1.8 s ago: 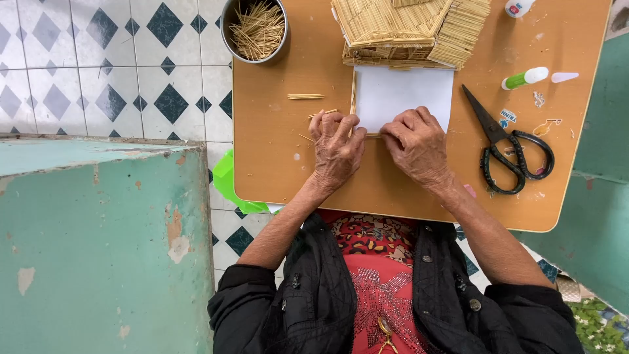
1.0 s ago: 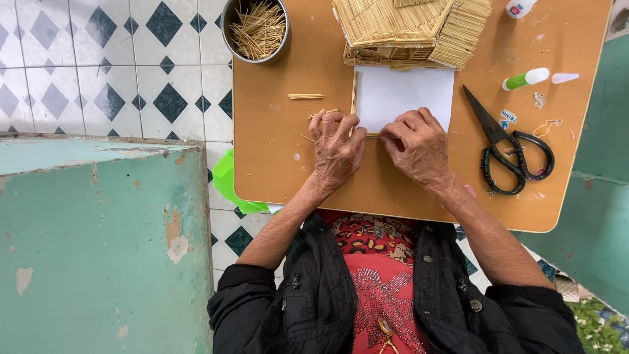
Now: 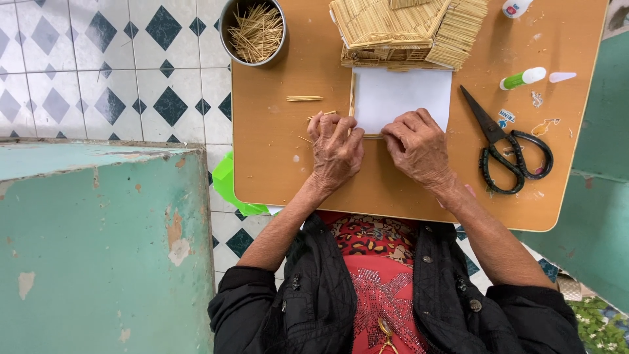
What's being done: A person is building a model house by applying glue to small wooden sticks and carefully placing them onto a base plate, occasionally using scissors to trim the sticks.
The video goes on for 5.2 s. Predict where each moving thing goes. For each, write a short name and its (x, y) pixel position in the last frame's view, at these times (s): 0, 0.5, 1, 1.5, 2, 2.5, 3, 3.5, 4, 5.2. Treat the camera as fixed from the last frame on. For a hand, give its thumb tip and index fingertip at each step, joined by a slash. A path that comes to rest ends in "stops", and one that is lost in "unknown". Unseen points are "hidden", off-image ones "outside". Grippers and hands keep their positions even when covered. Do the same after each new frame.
left hand: (357, 135)/(359, 136) (363, 137)/(363, 137) (362, 134)/(362, 138) (361, 135)/(363, 136) (342, 143)/(351, 128) (319, 153)/(324, 149) (339, 146)/(344, 145) (370, 134)/(369, 135) stops

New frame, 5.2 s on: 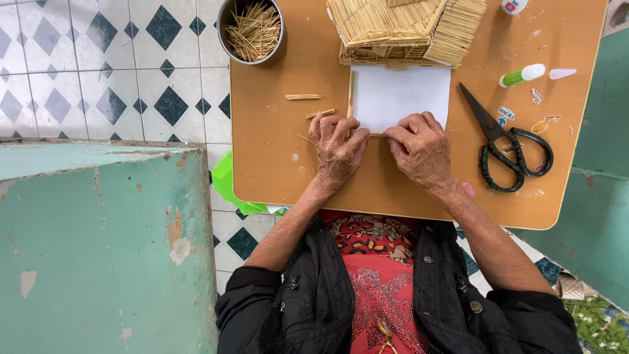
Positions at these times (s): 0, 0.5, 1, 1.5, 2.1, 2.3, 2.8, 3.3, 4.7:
small bundle of wooden sticks: (372, 135) (372, 135) (371, 134) (369, 134) (369, 134) (369, 134) (370, 134) (369, 134) (360, 135)
left hand: (369, 131)/(366, 135) (370, 131)/(365, 135) (368, 131)/(365, 134) (364, 132)/(364, 131) (360, 131)/(361, 132) (357, 134)/(362, 132) (357, 137)/(362, 132) (357, 138)/(362, 129) (347, 137)/(344, 137)
right hand: (391, 132)/(389, 137) (390, 132)/(388, 136) (378, 133)/(379, 132) (377, 130)/(378, 133) (379, 131)/(380, 132) (379, 131)/(380, 132) (382, 133)/(381, 132) (381, 133)/(381, 132) (368, 137)/(367, 133)

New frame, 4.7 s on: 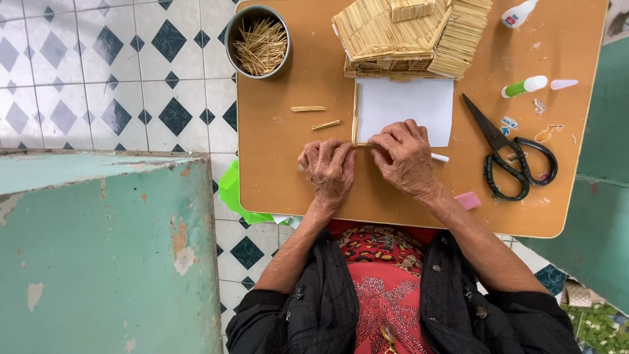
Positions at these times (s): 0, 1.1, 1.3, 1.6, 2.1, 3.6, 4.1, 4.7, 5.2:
left hand: (353, 148)/(350, 148) (357, 146)/(352, 147) (357, 145)/(351, 148) (357, 146)/(352, 147) (355, 146)/(352, 147) (364, 143)/(363, 145) stops
right hand: (374, 147)/(372, 144) (371, 142)/(371, 145) (369, 142)/(370, 144) (370, 141)/(371, 143) (392, 139)/(384, 138) stops

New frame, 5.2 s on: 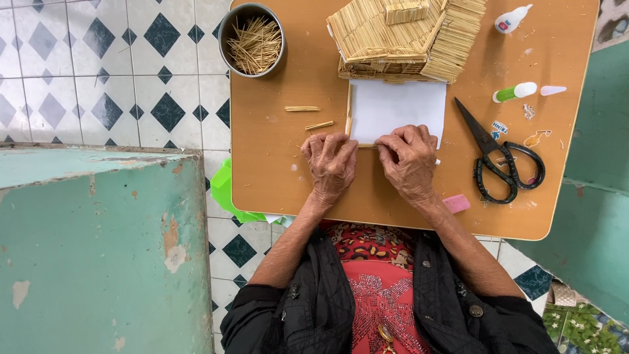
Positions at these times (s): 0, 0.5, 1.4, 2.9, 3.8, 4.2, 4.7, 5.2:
small bundle of wooden sticks: (319, 125) (319, 125) (319, 125) (336, 119) (386, 120) (393, 117) (398, 122) (390, 147)
left hand: (354, 144)/(354, 147) (354, 144)/(353, 145) (305, 111)/(306, 106) (337, 122)/(324, 105) (382, 114)/(381, 110) (391, 114)/(393, 114) (394, 120)/(398, 120) (373, 147)/(377, 139)
right hand: (380, 142)/(378, 144) (380, 141)/(379, 144) (401, 139)/(399, 137) (343, 125)/(348, 127) (389, 123)/(393, 120) (391, 116)/(394, 116) (395, 119)/(400, 124) (400, 142)/(404, 147)

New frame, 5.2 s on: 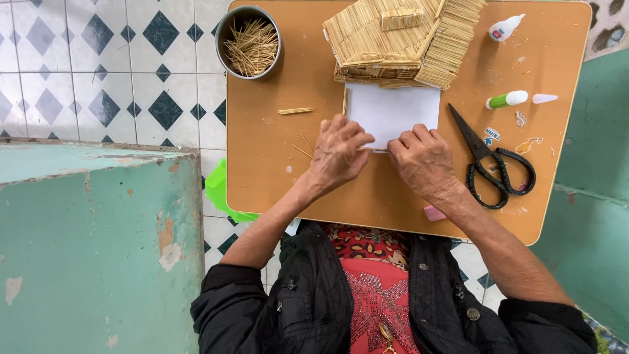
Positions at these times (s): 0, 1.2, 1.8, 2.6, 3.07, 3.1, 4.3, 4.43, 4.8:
left hand: (367, 149)/(371, 142) (366, 148)/(363, 151) (366, 151)/(363, 151) (366, 150)/(364, 150) (380, 150)/(377, 150) (381, 150)/(376, 151) (301, 139)/(310, 133) (283, 143)/(288, 135) (279, 153)/(282, 147)
right hand: (394, 145)/(397, 150) (394, 150)/(397, 150) (390, 149)/(396, 151) (406, 144)/(400, 139) (405, 144)/(400, 141) (405, 145)/(400, 142) (382, 145)/(383, 140) (343, 152)/(345, 150) (311, 146)/(313, 149)

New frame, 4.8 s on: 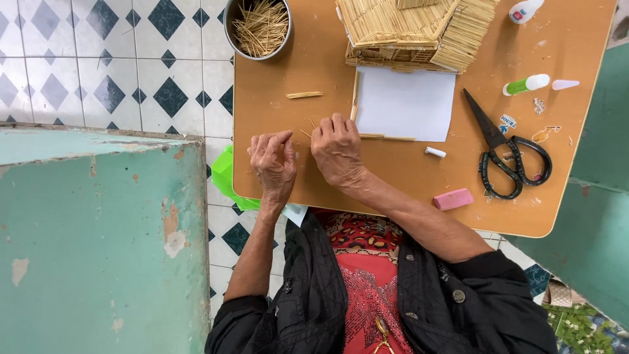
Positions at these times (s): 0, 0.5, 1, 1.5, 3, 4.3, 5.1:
black scissors: (500, 147) (500, 147) (500, 147) (500, 147) (500, 147) (498, 148) (587, 61)
few thin toothpicks: (308, 131) (305, 132) (302, 133) (299, 134) (381, 171) (438, 78) hidden
left hand: (289, 140)/(292, 133) (290, 145)/(294, 141) (290, 147)/(294, 141) (288, 143)/(283, 132) (379, 169)/(378, 167) (412, 99)/(415, 91) outside
right hand: (320, 134)/(323, 137) (314, 134)/(314, 136) (317, 138)/(314, 140) (312, 140)/(306, 137) (376, 174)/(378, 173) (509, 181)/(523, 152) (564, 88)/(615, 34)

